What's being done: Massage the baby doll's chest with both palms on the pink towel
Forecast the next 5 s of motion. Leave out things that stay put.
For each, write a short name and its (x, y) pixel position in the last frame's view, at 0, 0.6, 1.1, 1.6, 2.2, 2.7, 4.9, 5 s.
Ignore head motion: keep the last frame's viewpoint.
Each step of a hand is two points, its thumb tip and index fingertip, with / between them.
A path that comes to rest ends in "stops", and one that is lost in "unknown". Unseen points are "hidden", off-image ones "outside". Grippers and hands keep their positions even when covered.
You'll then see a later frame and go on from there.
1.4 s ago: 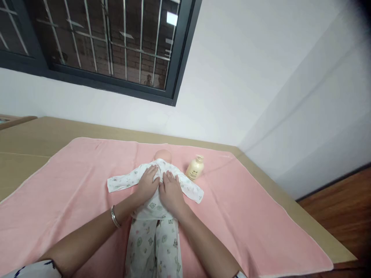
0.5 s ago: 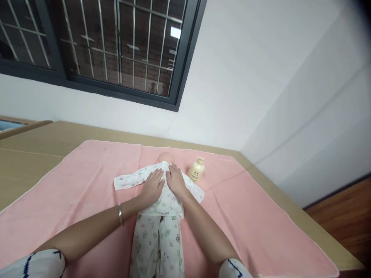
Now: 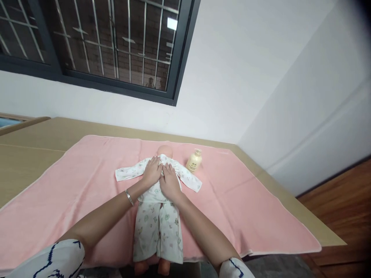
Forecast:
baby doll in white patterned pajamas: (160, 190) (160, 187) (161, 187) (162, 187) (161, 189) (160, 189) (162, 172) (162, 172)
left hand: (161, 163)/(161, 158) (162, 164)/(164, 159) (160, 165)/(161, 158) (163, 168)/(166, 164) (161, 171)/(164, 164) (155, 162)/(158, 156) unknown
right hand: (162, 176)/(162, 164) (167, 166)/(171, 160) (169, 162)/(171, 156) (169, 163)/(170, 157) (167, 169)/(165, 161) (162, 166)/(163, 157) (139, 191)/(146, 157) (154, 188)/(162, 155)

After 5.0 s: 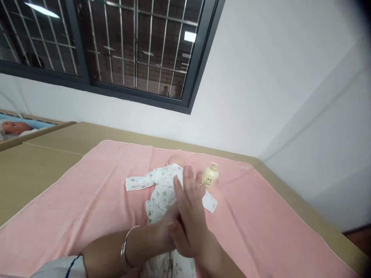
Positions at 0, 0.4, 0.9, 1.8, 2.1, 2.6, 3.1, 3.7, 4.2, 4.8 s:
baby doll in white patterned pajamas: (165, 202) (165, 202) (165, 202) (171, 205) stops
right hand: (166, 218)/(177, 179) (147, 243)/(170, 192) (175, 220)/(198, 185) (175, 182)/(179, 173) (172, 185)/(170, 174) (173, 180)/(171, 171) (173, 184)/(175, 176) (176, 182)/(177, 174) (174, 184)/(174, 175) (175, 182)/(177, 175)

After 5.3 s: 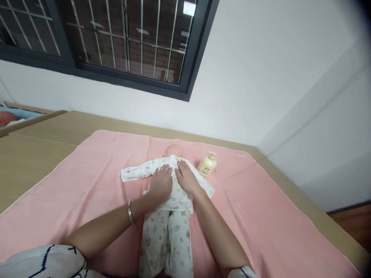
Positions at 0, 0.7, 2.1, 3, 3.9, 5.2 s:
left hand: (169, 176)/(172, 167) (169, 167)/(170, 160) (171, 172)/(174, 164) (164, 168)/(166, 160) outside (19, 271)/outside
right hand: (175, 169)/(176, 161) (172, 175)/(171, 165) (175, 168)/(176, 160) (170, 170)/(169, 162) (163, 170)/(168, 161) (162, 170)/(167, 161)

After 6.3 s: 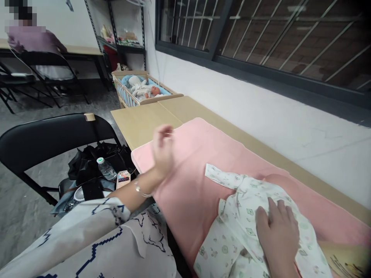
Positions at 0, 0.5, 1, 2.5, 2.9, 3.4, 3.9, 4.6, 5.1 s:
baby doll in white patterned pajamas: (252, 230) (252, 230) (252, 230) (252, 230) (252, 230) (252, 230) (252, 230) (254, 242) (252, 242)
left hand: (168, 137)/(168, 125) (345, 208)/(338, 205) unknown

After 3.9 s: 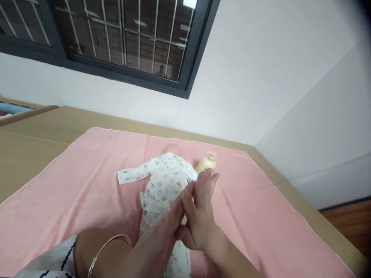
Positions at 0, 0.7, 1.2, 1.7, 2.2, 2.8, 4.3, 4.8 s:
left hand: (177, 205)/(198, 188) (168, 159)/(172, 157) (167, 160)/(171, 159) (167, 164)/(171, 159) (167, 168)/(167, 159) (168, 170)/(169, 161) (169, 168)/(171, 161) (171, 173)/(173, 164)
right hand: (168, 224)/(189, 192) (176, 171)/(180, 162) (175, 168)/(178, 159) (173, 167)/(170, 159) (172, 173)/(170, 164) (174, 168)/(176, 160) (175, 165)/(177, 159) (176, 167)/(179, 159)

